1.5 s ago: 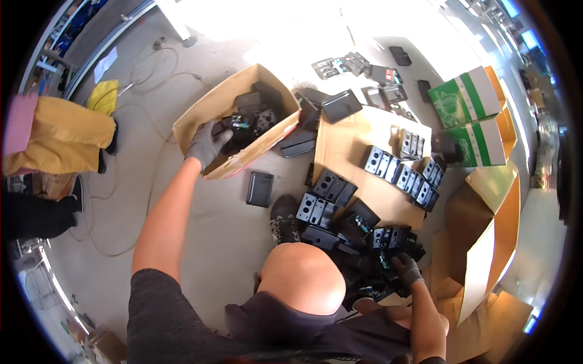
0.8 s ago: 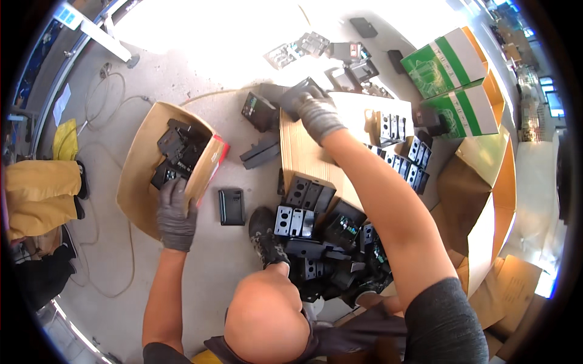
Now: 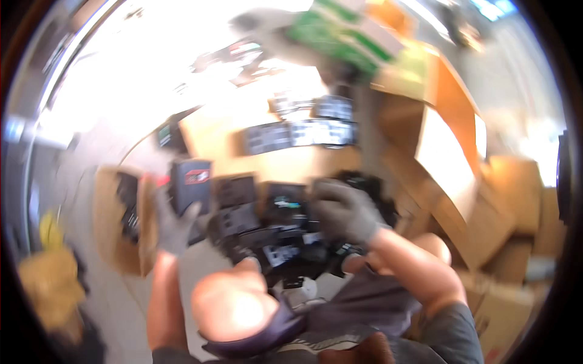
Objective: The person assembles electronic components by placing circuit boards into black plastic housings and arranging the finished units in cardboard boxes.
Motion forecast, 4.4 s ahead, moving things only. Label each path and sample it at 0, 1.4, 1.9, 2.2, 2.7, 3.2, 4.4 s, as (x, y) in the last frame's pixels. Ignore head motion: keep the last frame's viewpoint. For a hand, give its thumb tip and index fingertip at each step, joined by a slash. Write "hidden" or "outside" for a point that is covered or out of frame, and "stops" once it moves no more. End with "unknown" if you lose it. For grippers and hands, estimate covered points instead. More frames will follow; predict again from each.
black unit with circuit board: (190, 186) (167, 284) (184, 240) (185, 234) (193, 238) (192, 203) (257, 105)
black plastic housing cover: (182, 233) (182, 233) (182, 233) (187, 216) (258, 197) (450, 140) hidden
left hand: (193, 203)/(166, 181) (157, 286)/(159, 276) (173, 248)/(175, 242) (171, 242)/(178, 234) (181, 235)/(189, 216) (179, 211)/(186, 198) (231, 123)/(212, 91)
right hand: (311, 207)/(303, 195) (330, 135)/(322, 129) (193, 222)/(198, 224) (195, 233)/(195, 224) (261, 176)/(248, 176) (445, 131)/(431, 122) (331, 224)/(323, 206)

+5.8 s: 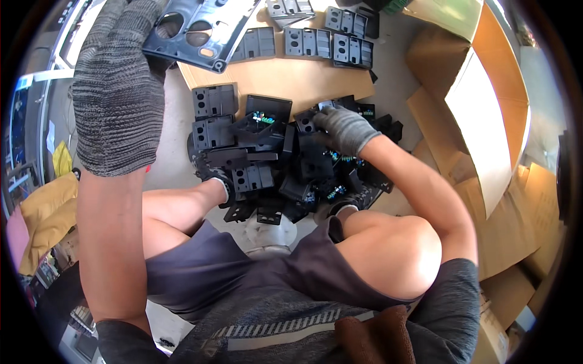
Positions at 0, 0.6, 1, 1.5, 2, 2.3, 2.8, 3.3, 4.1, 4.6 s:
black unit with circuit board: (200, 27) (232, 10) (211, 11) (198, 3) hidden hidden hidden hidden outside hidden
black plastic housing cover: (266, 116) (321, 86) (504, 97) hidden hidden hidden hidden hidden hidden hidden
black plastic housing cover: (260, 141) (260, 141) (260, 141) (252, 138) (432, 59) (505, 108) hidden hidden hidden hidden
black plastic housing cover: (215, 100) (215, 100) (215, 100) (215, 100) (215, 100) (215, 100) (246, 95) (255, 107) (264, 101) (534, 106)
left hand: (162, 16)/outside outside outside outside outside unknown
right hand: (319, 132)/(319, 118) (342, 90)/(349, 78) (509, 110)/(508, 113) (278, 144)/(273, 117) (451, 71)/(443, 71) (429, 64)/(420, 57) (249, 94)/(256, 79) (310, 89)/(313, 92) (280, 112)/(272, 104) (523, 88)/(519, 85)

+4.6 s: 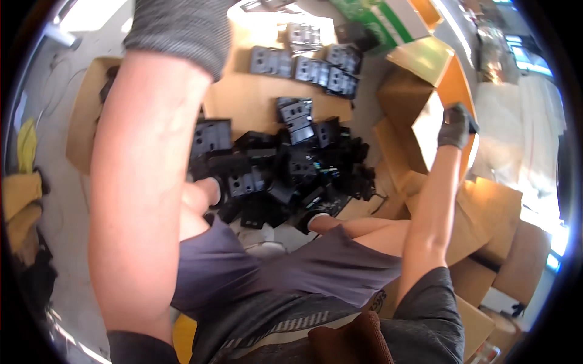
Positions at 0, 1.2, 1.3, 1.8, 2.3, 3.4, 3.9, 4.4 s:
black plastic housing cover: (212, 136) (212, 136) (212, 136) (291, 77) hidden hidden hidden hidden
black plate with circuit board: hidden (272, 117) (269, 113) (288, 127) stops
black plastic housing cover: (228, 164) (228, 164) (228, 164) (228, 164) (228, 164) (311, 124) hidden hidden
black plastic housing cover: hidden hidden hidden hidden hidden hidden (267, 156) (277, 163)
right hand: (458, 107)/(455, 105) (272, 133)/(283, 105) (262, 123)/(268, 101) (304, 90)/(302, 88) (357, 100)/(355, 96) (325, 122)/(320, 122) (315, 174)/(303, 158) (274, 178)/(270, 147)

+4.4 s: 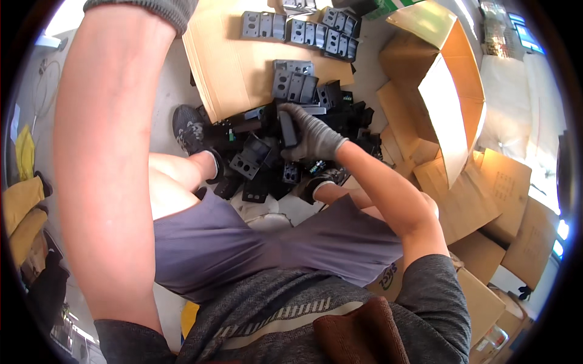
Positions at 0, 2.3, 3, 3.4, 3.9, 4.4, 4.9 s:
black plastic housing cover: hidden (293, 128) (333, 112) hidden hidden hidden hidden
black plastic housing cover: hidden hidden hidden hidden (280, 135) (458, 57) hidden
right hand: (285, 145)/(280, 112) (305, 143)/(310, 116) (339, 116)/(343, 110) (287, 137)/(282, 128) (288, 146)/(284, 114) (347, 86)/(351, 73) (220, 102)/(222, 98)

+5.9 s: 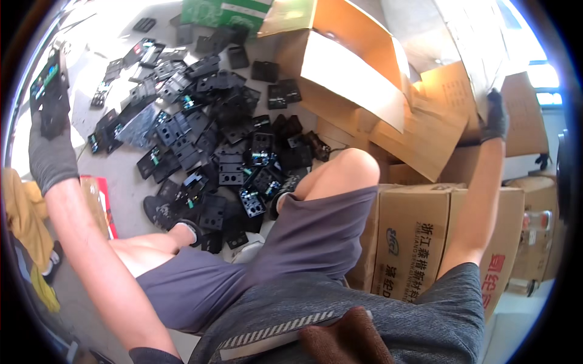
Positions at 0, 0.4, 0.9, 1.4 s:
black unit with circuit board: (50, 91) (52, 104) (56, 101) (43, 125)
flat cardboard sheet: (460, 45) (475, 74) (466, 91) hidden
left hand: (27, 113)/(34, 100) (42, 117)/(48, 108) (42, 117)/(49, 106) (29, 134)/(32, 132)
right hand: (490, 84)/(486, 80) (479, 118)/(475, 123) (443, 117)/(445, 123) (235, 117)/(235, 111)

